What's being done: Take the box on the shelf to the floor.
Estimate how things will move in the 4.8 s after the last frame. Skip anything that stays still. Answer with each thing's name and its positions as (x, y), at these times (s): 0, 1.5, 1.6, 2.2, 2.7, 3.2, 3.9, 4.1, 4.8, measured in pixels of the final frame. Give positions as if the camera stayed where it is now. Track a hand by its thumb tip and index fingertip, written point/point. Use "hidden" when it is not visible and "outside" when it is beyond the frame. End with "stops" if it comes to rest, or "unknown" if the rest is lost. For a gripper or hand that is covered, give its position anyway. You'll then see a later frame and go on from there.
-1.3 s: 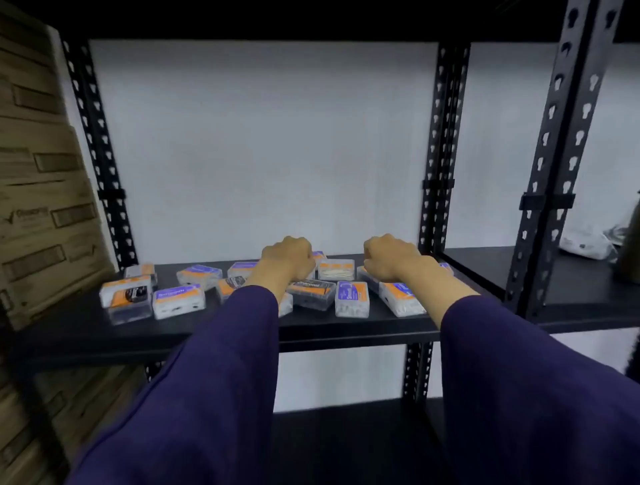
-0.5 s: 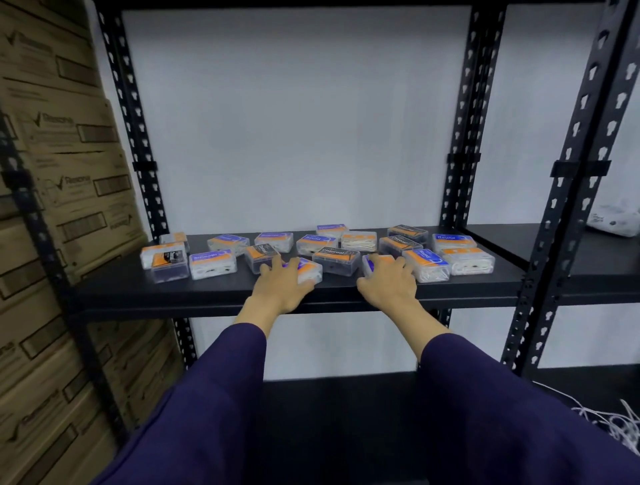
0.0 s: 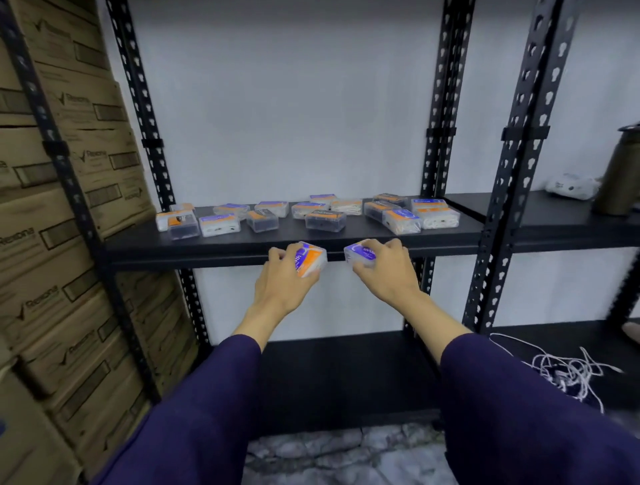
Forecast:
purple and orange floss box: (309, 260) (319, 455) stops
purple and orange floss box: (362, 255) (352, 452) stops
black and orange charcoal floss box: (325, 221) (325, 221) (325, 221) (325, 221) (325, 221) (325, 221) (329, 222) (327, 224) (327, 241)
blue and orange floss box: (401, 220) (401, 220) (401, 220) (401, 220) (401, 220) (401, 220) (370, 221) (363, 219) (366, 240)
left hand: (317, 269)/(303, 245) (324, 460)/(312, 444) (323, 466)/(317, 447) (325, 416)/(327, 415) (348, 290)/(351, 291) (348, 212)/(349, 213) (347, 228)/(333, 212) (342, 229)/(330, 207) (340, 248)/(332, 229)
right hand: (358, 262)/(361, 245) (349, 471)/(355, 447) (351, 472)/(355, 446) (353, 420)/(353, 420) (372, 296)/(373, 296) (390, 212)/(398, 212) (366, 229)/(376, 215) (352, 216)/(364, 200) (357, 249)/(364, 232)

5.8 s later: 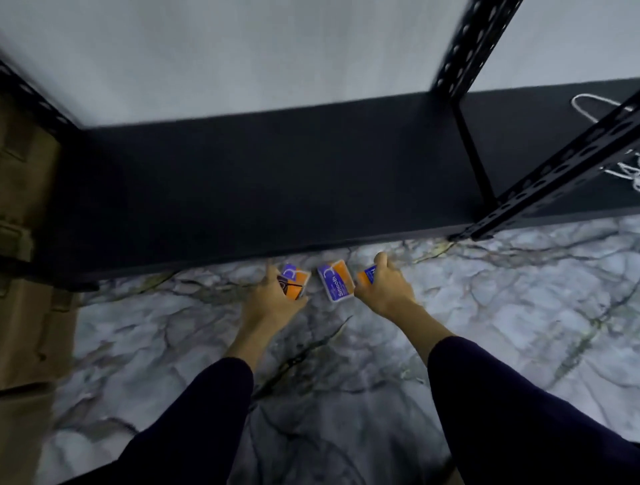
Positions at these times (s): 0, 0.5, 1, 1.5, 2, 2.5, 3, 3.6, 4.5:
blue and orange floss box: (369, 276) (366, 272) (364, 278) (373, 306) stops
left hand: (307, 294)/(280, 278) (308, 283)/(283, 265) (302, 268)/(286, 255) (327, 158)/(329, 168) unknown
right hand: (356, 280)/(375, 266) (360, 282)/(368, 257) (368, 287)/(367, 270) (481, 173)/(461, 172) unknown

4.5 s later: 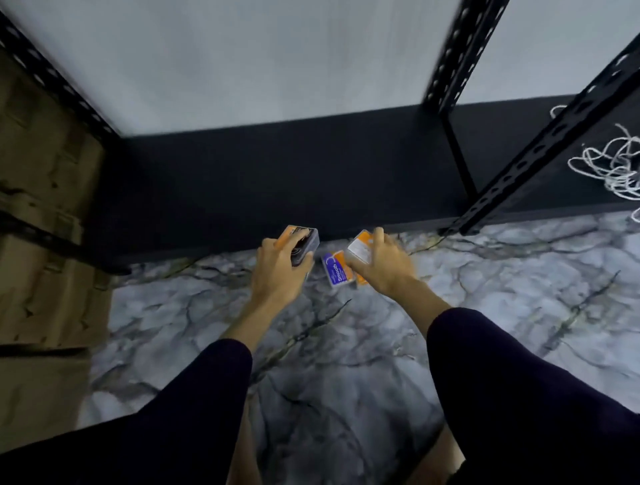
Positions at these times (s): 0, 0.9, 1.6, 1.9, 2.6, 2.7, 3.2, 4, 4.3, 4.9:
black and orange charcoal floss box: (299, 243) (336, 258) stops
white and orange floss box: (362, 249) (362, 264) (370, 276) stops
purple and orange floss box: hidden hidden hidden hidden hidden outside outside hidden outside (289, 235)
black and orange charcoal floss box: hidden hidden hidden hidden hidden outside outside outside outside (365, 230)
left hand: (308, 251)/(305, 229) (345, 271)/(338, 246) (316, 168)/(317, 172) outside unknown
right hand: (344, 256)/(371, 242) (352, 272)/(371, 242) (377, 170)/(376, 172) outside unknown

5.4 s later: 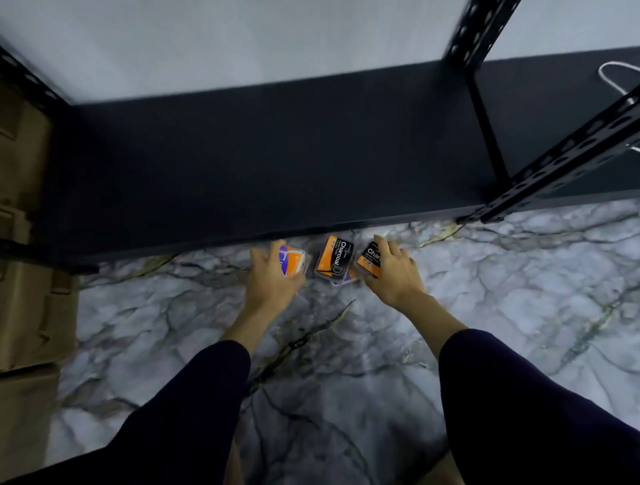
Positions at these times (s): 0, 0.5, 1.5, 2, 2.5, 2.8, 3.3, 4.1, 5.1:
purple and orange floss box: (290, 262) hidden hidden hidden hidden hidden hidden (271, 308) hidden
black and orange charcoal floss box: (372, 260) (376, 263) hidden hidden hidden hidden hidden (383, 269) (383, 269)
white and orange floss box: hidden hidden hidden hidden hidden hidden hidden (252, 254) (286, 262)
blue and orange floss box: hidden hidden hidden hidden hidden hidden hidden (344, 228) (332, 258)
left hand: (301, 273)/(283, 243) (309, 239)/(302, 223) unknown
right hand: (362, 272)/(378, 236) (373, 255)/(383, 221) unknown

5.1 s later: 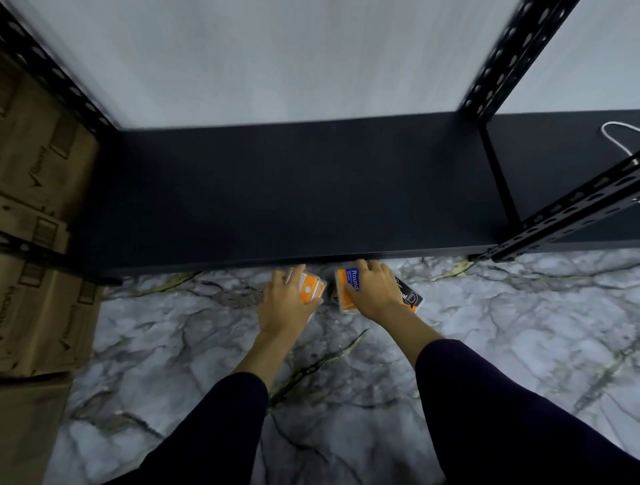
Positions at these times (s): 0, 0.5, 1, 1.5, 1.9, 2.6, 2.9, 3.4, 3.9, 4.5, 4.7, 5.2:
white and orange floss box: (308, 287) (300, 298) stops
black and orange charcoal floss box: hidden hidden hidden hidden hidden hidden hidden hidden (328, 254) (368, 277) (369, 283) (366, 304)
blue and orange floss box: hidden hidden hidden hidden hidden hidden hidden hidden (423, 257) (413, 289) (414, 289) (426, 313)
left hand: (319, 295)/(298, 260) (286, 255)/(282, 246) unknown
right hand: (348, 280)/(358, 263) (355, 255)/(352, 254) unknown

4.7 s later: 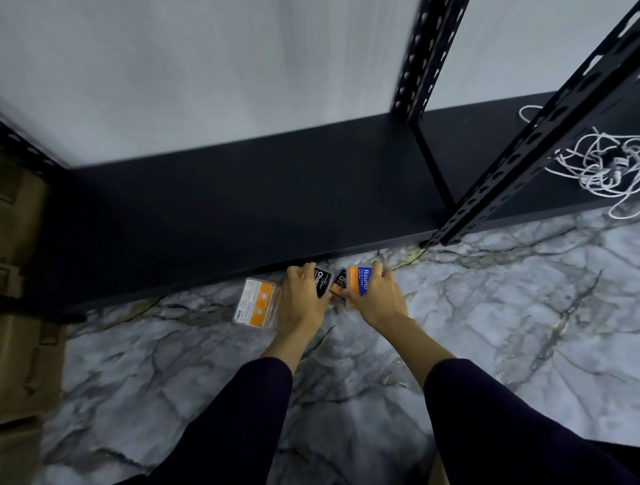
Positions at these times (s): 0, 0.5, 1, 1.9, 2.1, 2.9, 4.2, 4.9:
black and orange charcoal floss box: (319, 282) (309, 296) stops
black and orange charcoal floss box: outside outside outside outside outside hidden hidden (227, 284)
purple and orange floss box: outside outside outside outside outside outside hidden (300, 272)
left hand: (328, 290)/(315, 269) (316, 240)/(317, 230) unknown
right hand: (343, 287)/(371, 271) (372, 242)/(375, 239) unknown

